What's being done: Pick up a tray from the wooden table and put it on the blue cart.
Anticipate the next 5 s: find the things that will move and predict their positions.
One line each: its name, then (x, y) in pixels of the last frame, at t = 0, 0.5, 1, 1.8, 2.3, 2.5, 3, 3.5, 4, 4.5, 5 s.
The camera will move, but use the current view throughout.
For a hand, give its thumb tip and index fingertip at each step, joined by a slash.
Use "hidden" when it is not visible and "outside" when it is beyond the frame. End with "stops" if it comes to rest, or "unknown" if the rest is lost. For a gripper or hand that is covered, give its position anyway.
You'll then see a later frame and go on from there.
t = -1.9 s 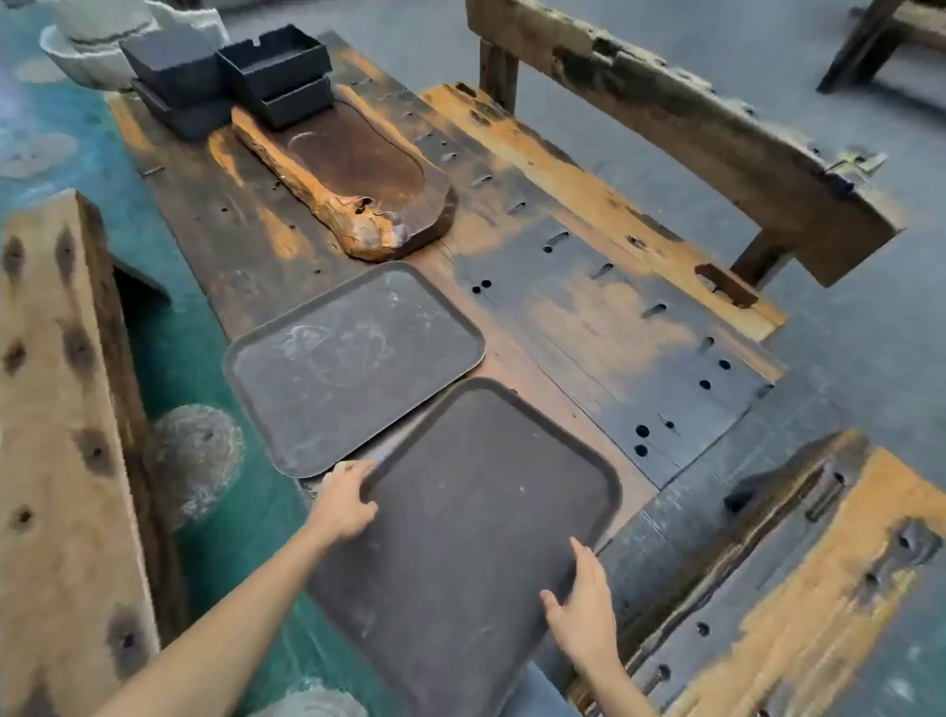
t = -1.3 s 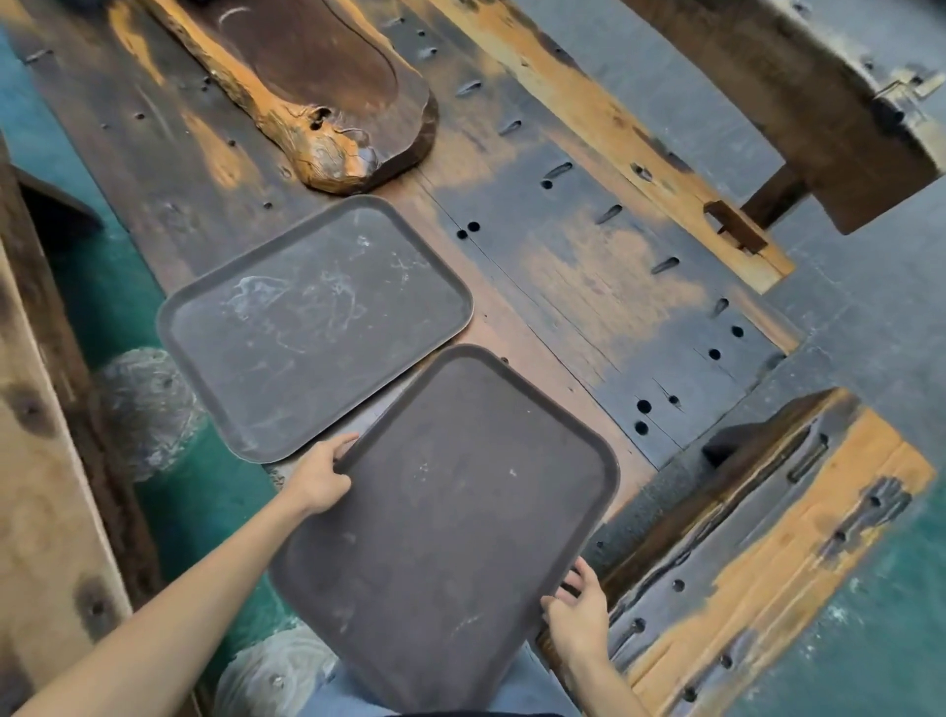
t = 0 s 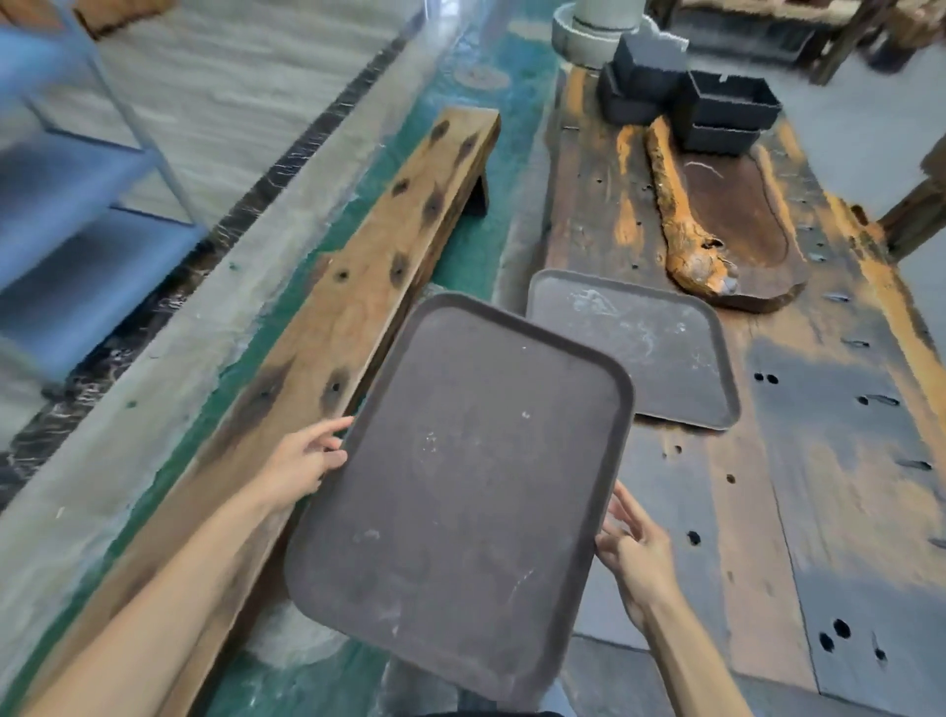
dark brown serving tray: (466, 488) (108, 691) outside outside outside outside outside outside outside outside outside
left hand: (340, 460)/(354, 425) outside outside outside outside outside outside outside outside outside outside
right hand: (606, 553)/(605, 487) (317, 545)/(297, 536) (57, 540)/(24, 575) outside outside outside outside outside outside outside outside

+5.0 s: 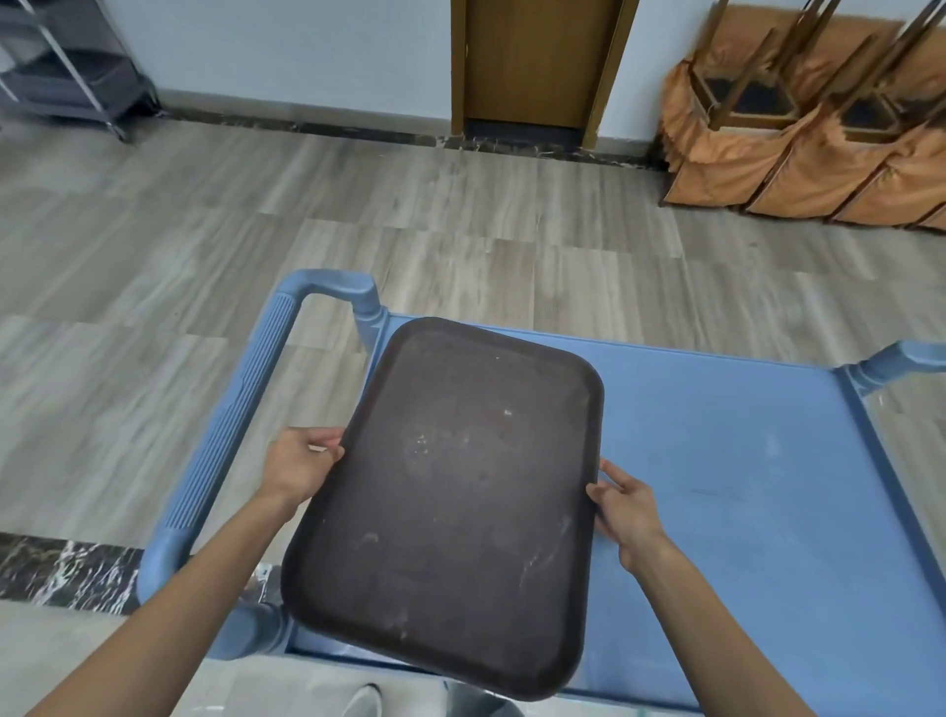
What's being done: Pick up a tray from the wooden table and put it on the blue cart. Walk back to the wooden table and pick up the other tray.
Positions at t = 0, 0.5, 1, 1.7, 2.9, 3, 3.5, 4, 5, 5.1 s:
dark brown serving tray: (458, 495) (457, 496) (438, 513) (438, 513) hidden hidden hidden hidden hidden hidden
left hand: (338, 448)/(343, 433) (335, 475)/(343, 436) (256, 465)/(240, 405) outside outside outside unknown
right hand: (595, 496)/(592, 464) (587, 494)/(596, 465) (433, 433)/(462, 388) outside outside outside outside unknown

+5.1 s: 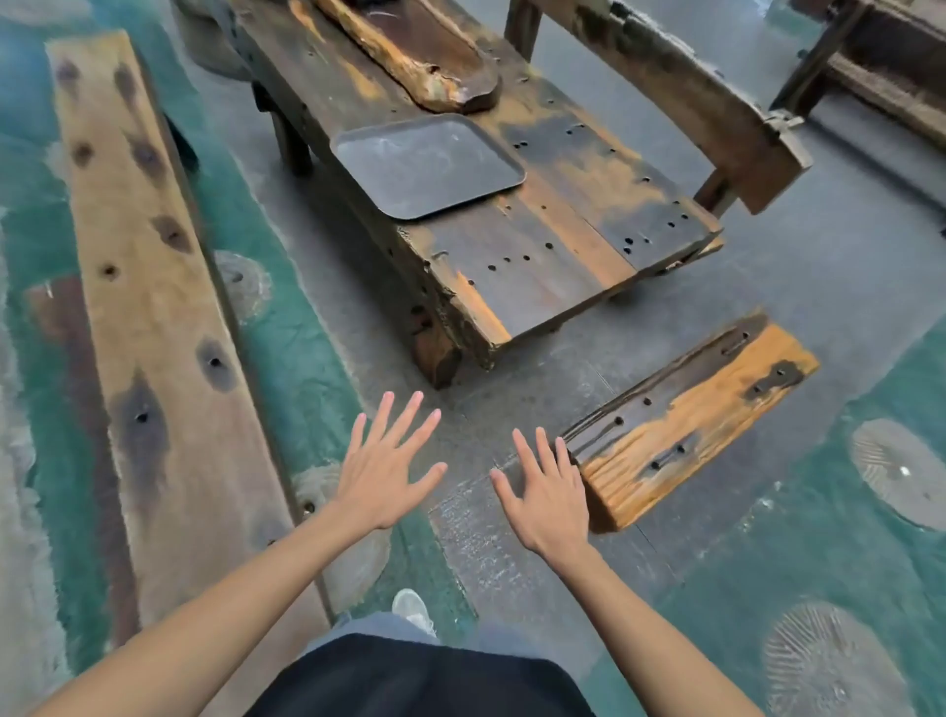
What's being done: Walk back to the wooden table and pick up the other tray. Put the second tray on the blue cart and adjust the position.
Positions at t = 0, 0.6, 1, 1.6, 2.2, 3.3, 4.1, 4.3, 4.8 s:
gray tray with white scuffs: (426, 164) (426, 164) (426, 164) (428, 163) (425, 164) (410, 152) (278, 208) (255, 256) (203, 484)
left hand: (442, 465)/(435, 410) (387, 270)/(374, 243) (382, 183)/(387, 143) (378, 127)/(379, 116) (376, 118)/(397, 122) (341, 69)/(351, 119) (130, 162)/(180, 216) (84, 246)/(152, 292) outside/(109, 654)
right hand: (497, 471)/(521, 430) (448, 276)/(462, 256) (448, 213)/(463, 203) (459, 186)/(487, 200) (464, 196)/(473, 195) (506, 152)/(484, 164) (358, 142)/(349, 168) (310, 161)/(314, 195) (181, 316)/(205, 340)

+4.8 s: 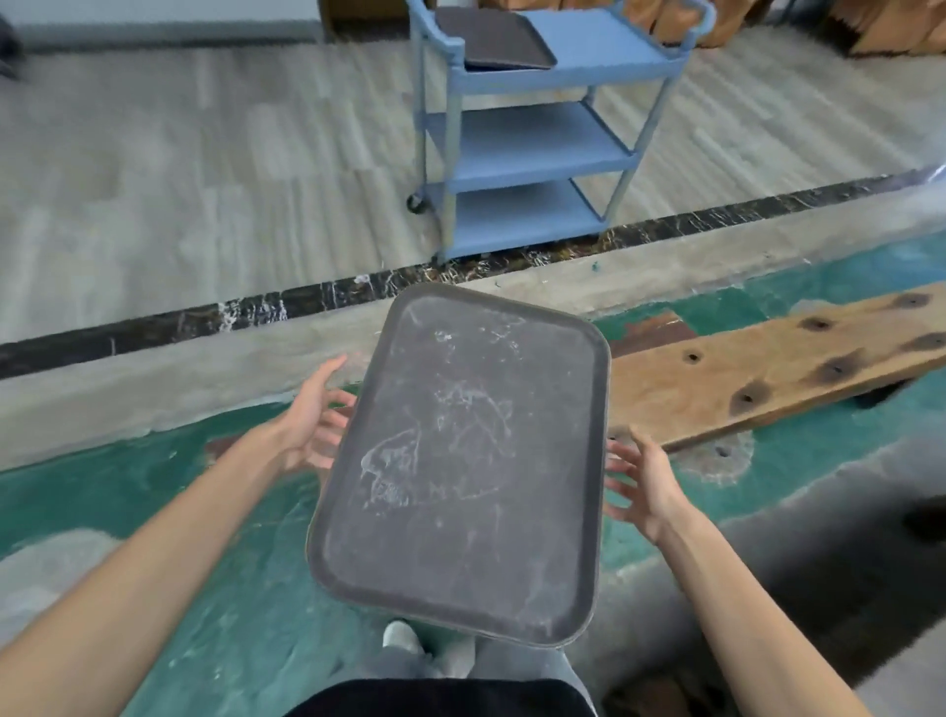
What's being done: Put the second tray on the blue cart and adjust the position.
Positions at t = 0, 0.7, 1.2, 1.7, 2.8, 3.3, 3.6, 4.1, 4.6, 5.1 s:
gray tray with white scuffs: (467, 455) (168, 349) (154, 250) (230, 162) (533, 100) (604, 51) (613, 23) (623, 19) (618, 29) (613, 42)
left hand: (346, 357)/(360, 409) (2, 300)/(51, 355) (25, 201)/(64, 250) (156, 96)/(176, 142) (497, 26)/(495, 74) outside/(567, 30) outside/(574, 7) outside/(583, 11) outside/(581, 23) outside/(569, 14)
right hand: (625, 430)/(603, 450) (333, 300)/(319, 320) (297, 232)/(286, 246) (348, 182)/(335, 194) (614, 119)/(602, 127) (676, 61)/(668, 65) (682, 26)/(674, 28) (675, 4)/(667, 18) (669, 15)/(656, 27) (657, 13)/(653, 20)

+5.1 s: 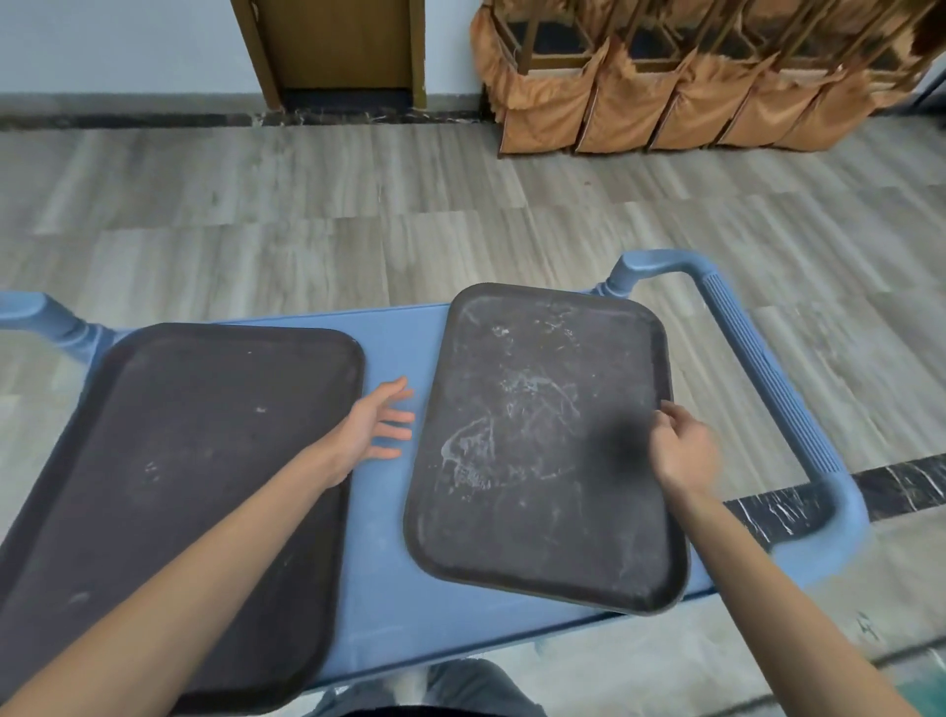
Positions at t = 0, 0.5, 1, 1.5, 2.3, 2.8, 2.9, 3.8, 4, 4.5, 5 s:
dark brown serving tray: (185, 480) (185, 480) (200, 502) (218, 493) (207, 509) stops
gray tray with white scuffs: (547, 436) (545, 440) (545, 440) (545, 440) (545, 440) (545, 440) (545, 440) (550, 445) (531, 455) (521, 458) (520, 462)
left hand: (403, 381)/(418, 396) (217, 600)/(240, 540) outside outside/(231, 713) outside/(227, 716) outside outside/(266, 692) (431, 526)/(433, 476) (430, 549)/(421, 511) (562, 645)/(546, 609) (577, 711)/(548, 623)
right hand: (660, 421)/(654, 412) (397, 480)/(393, 458) (341, 539)/(352, 515) (362, 510)/(370, 504) (318, 561)/(340, 505) (332, 567)/(351, 512) (368, 560)/(385, 510) (658, 493)/(659, 432) (645, 485)/(641, 425) (626, 484)/(622, 439) (604, 559)/(589, 513)

